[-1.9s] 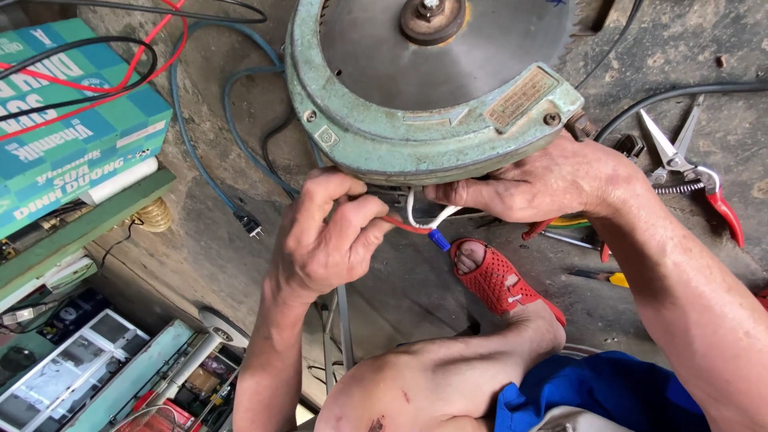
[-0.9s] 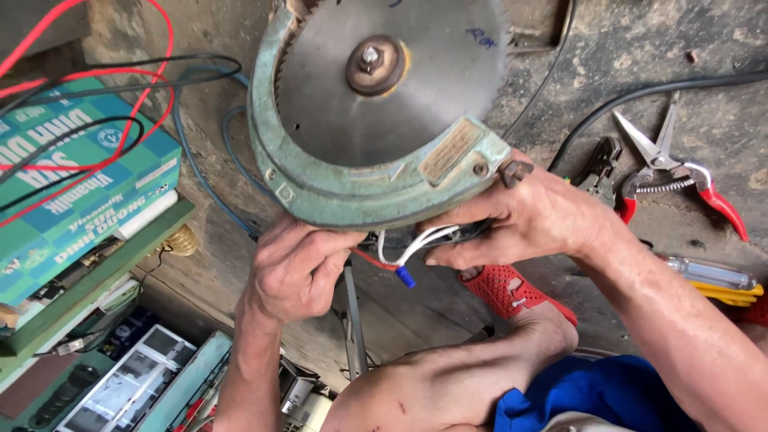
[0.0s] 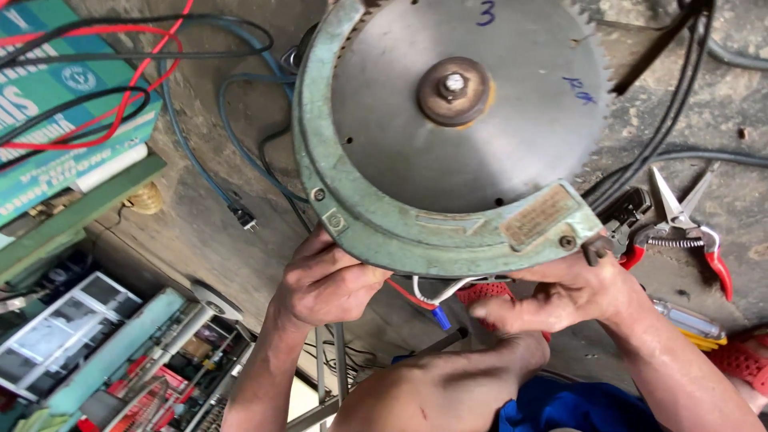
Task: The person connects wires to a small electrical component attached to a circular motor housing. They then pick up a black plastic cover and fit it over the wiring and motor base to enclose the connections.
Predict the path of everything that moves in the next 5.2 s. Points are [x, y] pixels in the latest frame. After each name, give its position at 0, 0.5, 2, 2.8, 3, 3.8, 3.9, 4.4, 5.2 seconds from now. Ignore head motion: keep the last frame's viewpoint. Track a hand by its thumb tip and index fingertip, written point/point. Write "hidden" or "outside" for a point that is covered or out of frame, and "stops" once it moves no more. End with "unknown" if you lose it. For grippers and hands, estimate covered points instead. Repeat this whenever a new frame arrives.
red and white wires with blue connector: [428, 299] [426, 300] [417, 294] [435, 290] [434, 289] [436, 293] [435, 292] [427, 295] [442, 288]
left hand: [386, 260]/[386, 267] [389, 258]/[390, 257] [402, 296]/[383, 274] [407, 293]/[419, 276] [405, 299]/[418, 270] [392, 289]/[384, 274] [392, 290]/[385, 273] [397, 306]/[418, 270] [419, 294]/[418, 264]
right hand: [480, 308]/[479, 265] [434, 338]/[445, 299] [436, 298]/[439, 283] [462, 290]/[450, 272] [453, 283]/[447, 267] [455, 319]/[450, 267] [451, 311]/[459, 271] [446, 296]/[459, 278] [479, 282]/[496, 273]

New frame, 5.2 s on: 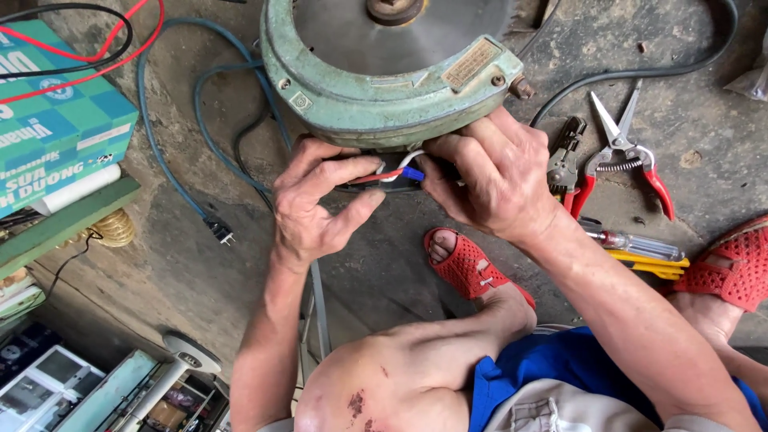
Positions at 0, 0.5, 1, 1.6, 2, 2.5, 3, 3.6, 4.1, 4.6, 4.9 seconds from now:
red and white wires with blue connector: [396, 173] [397, 178] [400, 178] [387, 177] [384, 187] [377, 191] [368, 192] [403, 187] stops
left hand: [377, 186]/[374, 160] [379, 184]/[370, 171] [363, 185]/[360, 164] [359, 185]/[359, 167] [336, 196]/[335, 173] [344, 203]/[340, 186] [348, 187]/[358, 167] [376, 186]/[375, 175] [390, 207]/[384, 182] [395, 204]/[384, 184] [393, 199]/[383, 181]
right hand: [426, 152]/[441, 148] [445, 131]/[457, 158] [433, 174]/[420, 160] [405, 185]/[392, 174] [401, 213]/[410, 193] [385, 210]/[405, 203] [391, 220]/[386, 201] [406, 216]/[404, 177] [473, 166]/[471, 149] [447, 167]/[434, 153] [447, 166]/[433, 129]

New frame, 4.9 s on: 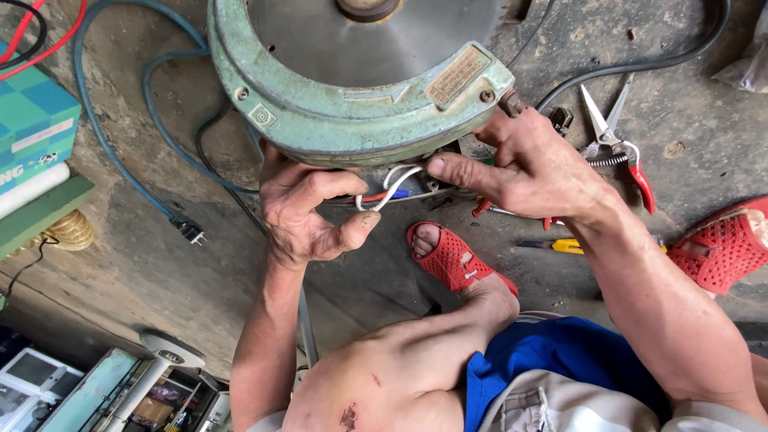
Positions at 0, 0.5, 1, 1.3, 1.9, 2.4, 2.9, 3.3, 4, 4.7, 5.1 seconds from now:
left hand: [374, 207]/[362, 186] [373, 204]/[365, 190] [374, 204]/[361, 187] [373, 205]/[360, 188] [368, 202]/[359, 190] [366, 201]/[356, 186] [372, 191]/[361, 185] [379, 189]/[357, 184] [377, 194]/[360, 196] [393, 181]/[360, 118] [395, 179]/[359, 121]
right hand: [432, 170]/[415, 128] [431, 181]/[419, 176] [430, 220]/[439, 188] [422, 213]/[425, 188] [419, 198]/[403, 182] [413, 212]/[419, 178] [409, 211]/[410, 186] [410, 211]/[402, 189] [413, 209]/[399, 193] [397, 214]/[395, 182] [410, 207]/[391, 175]

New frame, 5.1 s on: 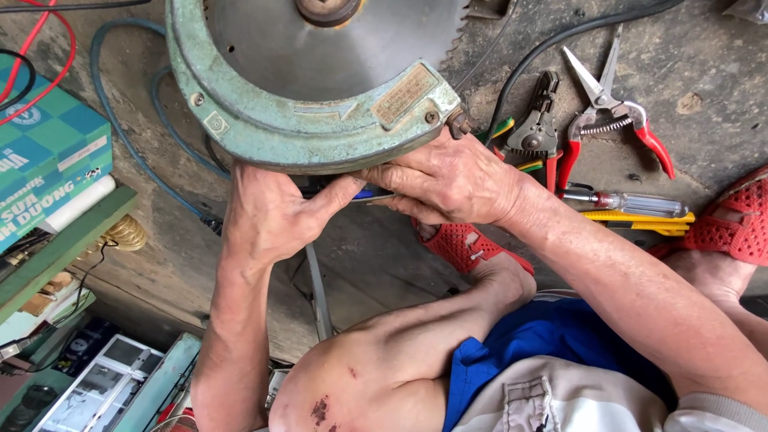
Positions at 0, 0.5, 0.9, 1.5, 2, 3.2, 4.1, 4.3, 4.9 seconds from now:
red and white wires with blue connector: [362, 192] [350, 191] [347, 195] [352, 191] [355, 190] [358, 193] [350, 194] stops
left hand: [362, 174]/[321, 120] [345, 214]/[325, 180] [355, 192]/[342, 179] [352, 191]/[348, 177] [352, 187]/[350, 174] [362, 196]/[337, 158] [355, 192]/[338, 178] [359, 202]/[333, 173] [356, 205]/[324, 165]
right hand: [386, 199]/[363, 169] [381, 203]/[364, 177] [384, 195]/[399, 192] [379, 205]/[383, 173] [404, 197]/[399, 167] [372, 209]/[383, 185] [365, 171]/[368, 177] [364, 175]/[358, 174] [365, 175]/[380, 179]

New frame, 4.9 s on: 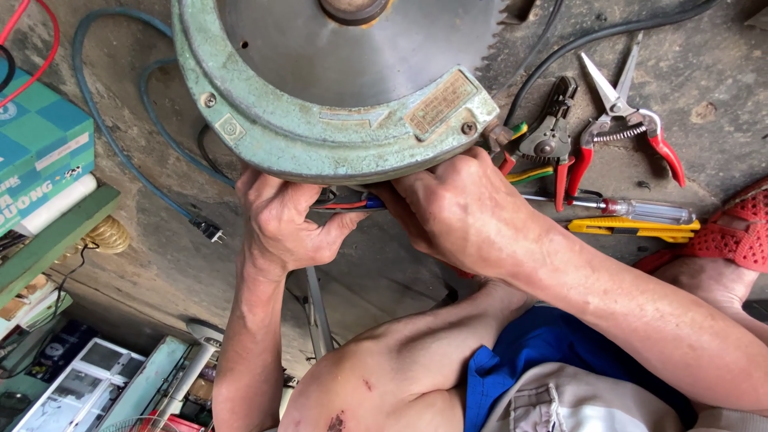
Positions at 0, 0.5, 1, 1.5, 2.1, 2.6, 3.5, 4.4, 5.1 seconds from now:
left hand: [370, 211]/[336, 168] [374, 207]/[345, 164] [359, 201]/[318, 169] [344, 192]/[317, 181] [331, 190]/[306, 194] [345, 184]/[319, 186] [339, 187]/[323, 184] [341, 195]/[323, 184] [340, 195]/[341, 188]
right hand: [383, 180]/[398, 184] [379, 178]/[395, 181] [396, 181]/[387, 175] [416, 228]/[394, 174] [410, 216]/[406, 139] [394, 214]/[387, 190] [377, 193]/[374, 195] [403, 182]/[410, 199] [401, 184]/[402, 191]

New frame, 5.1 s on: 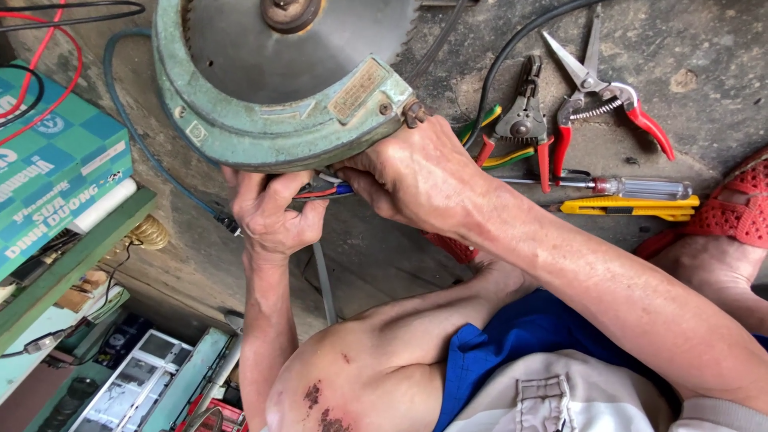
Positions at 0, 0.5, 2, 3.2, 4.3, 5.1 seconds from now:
red and white wires with blue connector: [334, 186] [331, 189] [339, 183] [281, 201] [281, 200] [283, 195]
left hand: [311, 182]/[310, 175] [306, 185]/[314, 176] [327, 173]/[324, 168] [297, 206]/[275, 182] [291, 211]/[275, 187] [298, 215]/[261, 168]
right hand: [359, 168]/[361, 174] [355, 171]/[363, 184] [385, 199]/[384, 157] [310, 212]/[284, 188] [312, 210]/[300, 205] [327, 216]/[306, 202]

